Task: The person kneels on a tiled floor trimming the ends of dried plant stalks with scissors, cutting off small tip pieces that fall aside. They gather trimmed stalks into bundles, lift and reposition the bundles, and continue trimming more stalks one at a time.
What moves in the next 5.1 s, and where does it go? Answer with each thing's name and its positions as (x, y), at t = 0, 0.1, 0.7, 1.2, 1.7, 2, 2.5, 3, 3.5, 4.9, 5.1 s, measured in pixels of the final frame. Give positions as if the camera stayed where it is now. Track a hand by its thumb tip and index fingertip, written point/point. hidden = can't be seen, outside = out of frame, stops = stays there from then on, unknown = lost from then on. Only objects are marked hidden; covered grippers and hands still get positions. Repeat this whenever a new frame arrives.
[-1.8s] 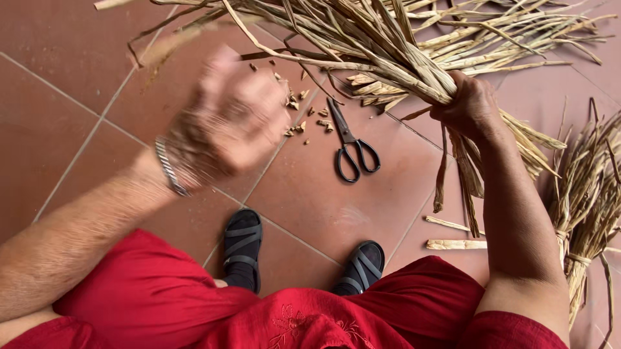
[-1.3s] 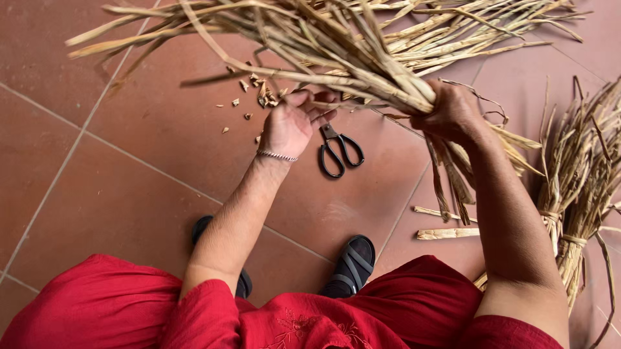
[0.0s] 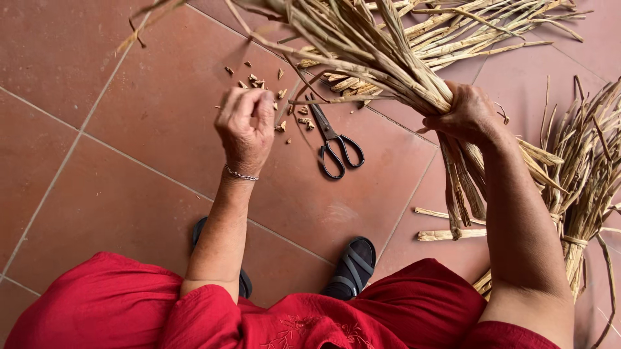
loose bundle of dried stalks: (408, 78) (405, 78) (350, 90) (309, 90) (251, 58) (138, 16) (126, 103) (140, 125) (132, 125) (161, 124) (165, 121)
black-handled scissors: (330, 137) (330, 137) (330, 137) (330, 137) (330, 137) (330, 137) (339, 135) (343, 139) (275, 128) (249, 126) (253, 123)
left hand: (272, 89)/(268, 92) (276, 96)/(275, 95) (352, 87)/(347, 76) (308, 58)/(311, 45) outside outside (150, 94)/(133, 72) (167, 110)/(146, 96) (159, 106)/(147, 101) (184, 117)/(170, 108) (186, 117)/(174, 104)
right hand: (427, 126)/(433, 104) (423, 125)/(428, 105) (379, 122)/(391, 109) (338, 136)/(351, 129) (255, 132)/(277, 91) (196, 154)/(197, 96) (343, 161)/(350, 149) (348, 161)/(361, 144) (276, 146)/(286, 121) (280, 122)/(235, 127) (283, 120)/(239, 122)

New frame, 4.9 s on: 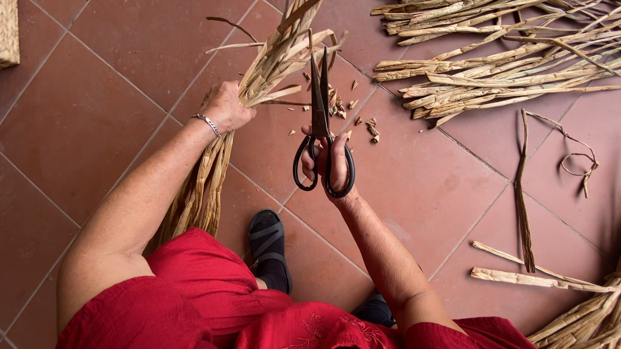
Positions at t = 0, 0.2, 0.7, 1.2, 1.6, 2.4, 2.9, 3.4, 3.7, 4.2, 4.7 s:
loose bundle of dried stalks: (231, 116) (235, 114) (235, 118) (218, 110) (187, 101) (179, 103) (182, 110) (178, 106) (193, 113) (205, 112) (191, 101)
black-handled scissors: (321, 131) (326, 128) (336, 123) (358, 127) (321, 144) (310, 146) (317, 135) (300, 136) (302, 132) (316, 130) (347, 125)
left hand: (252, 113)/(242, 103) (254, 114)/(245, 100) (257, 119)/(250, 101) (248, 103)/(239, 99) (208, 65)/(209, 80) (193, 84)/(203, 98) (191, 96)/(205, 115) (178, 82)/(197, 105) (201, 92)/(214, 115) (224, 95)/(232, 114) (217, 88)/(213, 101)
right hand: (349, 131)/(302, 129) (352, 129)/(306, 125) (351, 130)/(314, 119) (363, 137)/(340, 118) (317, 163)/(312, 139) (324, 152)/(297, 144) (332, 134)/(296, 135) (287, 162)/(301, 131) (288, 155)/(309, 115) (302, 143)/(315, 123) (340, 147)/(348, 114)

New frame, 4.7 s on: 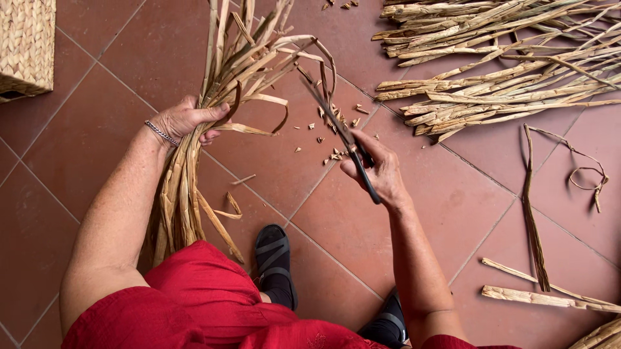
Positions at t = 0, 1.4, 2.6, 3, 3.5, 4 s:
loose bundle of dried stalks: (204, 121) (221, 149) (222, 163) (216, 152) (212, 137) (214, 142)
black-handled scissors: (347, 141) (365, 123) (388, 119) (383, 123) (364, 138) (366, 128)
left hand: (227, 109)/(224, 121) (246, 157)/(236, 160) (243, 179)/(227, 181) (246, 160)/(233, 164) (242, 134)/(231, 136) (240, 152)/(233, 144)
right hand: (343, 163)/(352, 131) (372, 127)/(357, 121) (403, 125)/(374, 119) (386, 140)/(384, 109) (381, 154)/(355, 140) (375, 136)/(356, 128)

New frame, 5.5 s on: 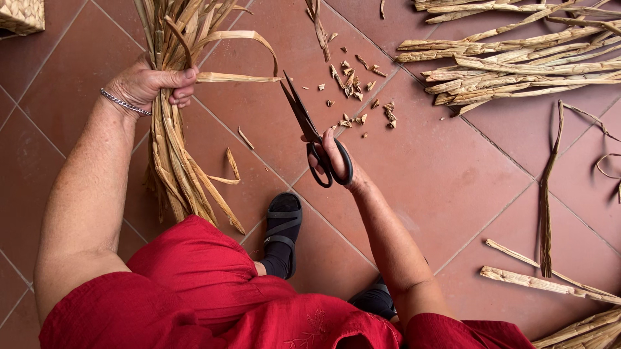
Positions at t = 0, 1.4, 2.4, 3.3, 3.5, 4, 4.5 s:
loose bundle of dried stalks: (170, 87) hidden (136, 138) (188, 110) stops
black-handled scissors: (312, 136) (282, 181) (340, 173) (392, 192) (383, 177) (396, 172) (362, 163)
short stalk offcut: (245, 138) (245, 138) (245, 138) (274, 122) (318, 106) hidden hidden
right hand: (329, 129)/(303, 140) (275, 183)/(283, 181) (341, 186)/(349, 171) (382, 201)/(396, 193) (374, 184)/(385, 178) (381, 182)/(402, 172) (359, 181)/(378, 176)

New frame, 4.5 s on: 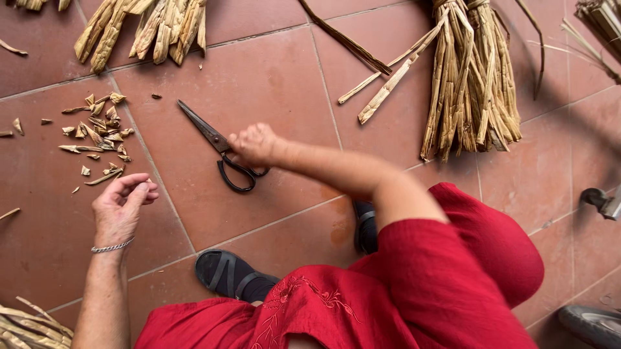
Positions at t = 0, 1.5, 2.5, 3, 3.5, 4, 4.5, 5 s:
single dark flat stalk: (340, 37) (255, 82) outside hidden hidden hidden hidden hidden
tied bundle of dried stalks: (454, 53) (454, 53) (454, 53) (454, 53) (454, 53) (442, 30) (459, 9) (436, 4)
thin stalk binding strand: (447, 5) (447, 5) (447, 5) (447, 5) (447, 5) (447, 5) (447, 5) (375, 4)
left hand: (144, 184)/(146, 176) (275, 127)/(276, 127) (119, 37)/(111, 16) (71, 81)/(36, 69) (119, 49)/(66, 20) (147, 126)/(137, 116) (263, 98)/(262, 91) (345, 35)/(334, 21)
right hand: (239, 160)/(244, 138) (277, 109)/(273, 107) (322, 83)/(322, 88) (348, 84)/(348, 89) (368, 67)/(368, 74) (412, 46)/(436, 30) (404, 33)/(421, 22) (359, 52)/(371, 49)

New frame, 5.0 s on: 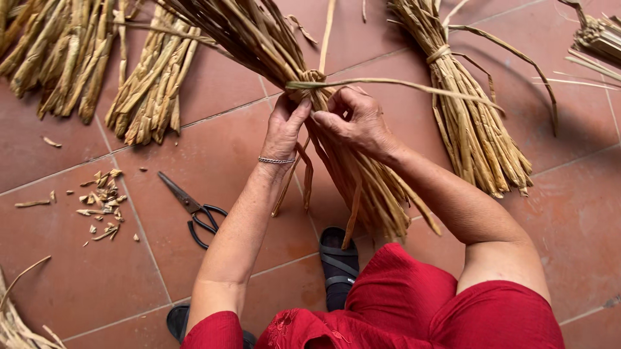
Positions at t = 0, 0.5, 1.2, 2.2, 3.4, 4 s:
tied bundle of dried stalks: (312, 97) (278, 109) (248, 113) (237, 118) (217, 130) (220, 120)
thin stalk binding strand: (310, 80) (293, 94) (275, 104) (244, 120) (254, 99) (236, 122)
left hand: (306, 101)/(304, 86) (268, 111)/(271, 92) (232, 99)/(258, 96) (225, 61)/(225, 51) (204, 81)/(215, 82) (195, 68)/(208, 67)
right hand: (320, 114)/(335, 110) (338, 57)/(350, 68) (329, 88)/(343, 95) (266, 98)/(278, 90) (321, 47)/(333, 57) (280, 91)/(279, 82)

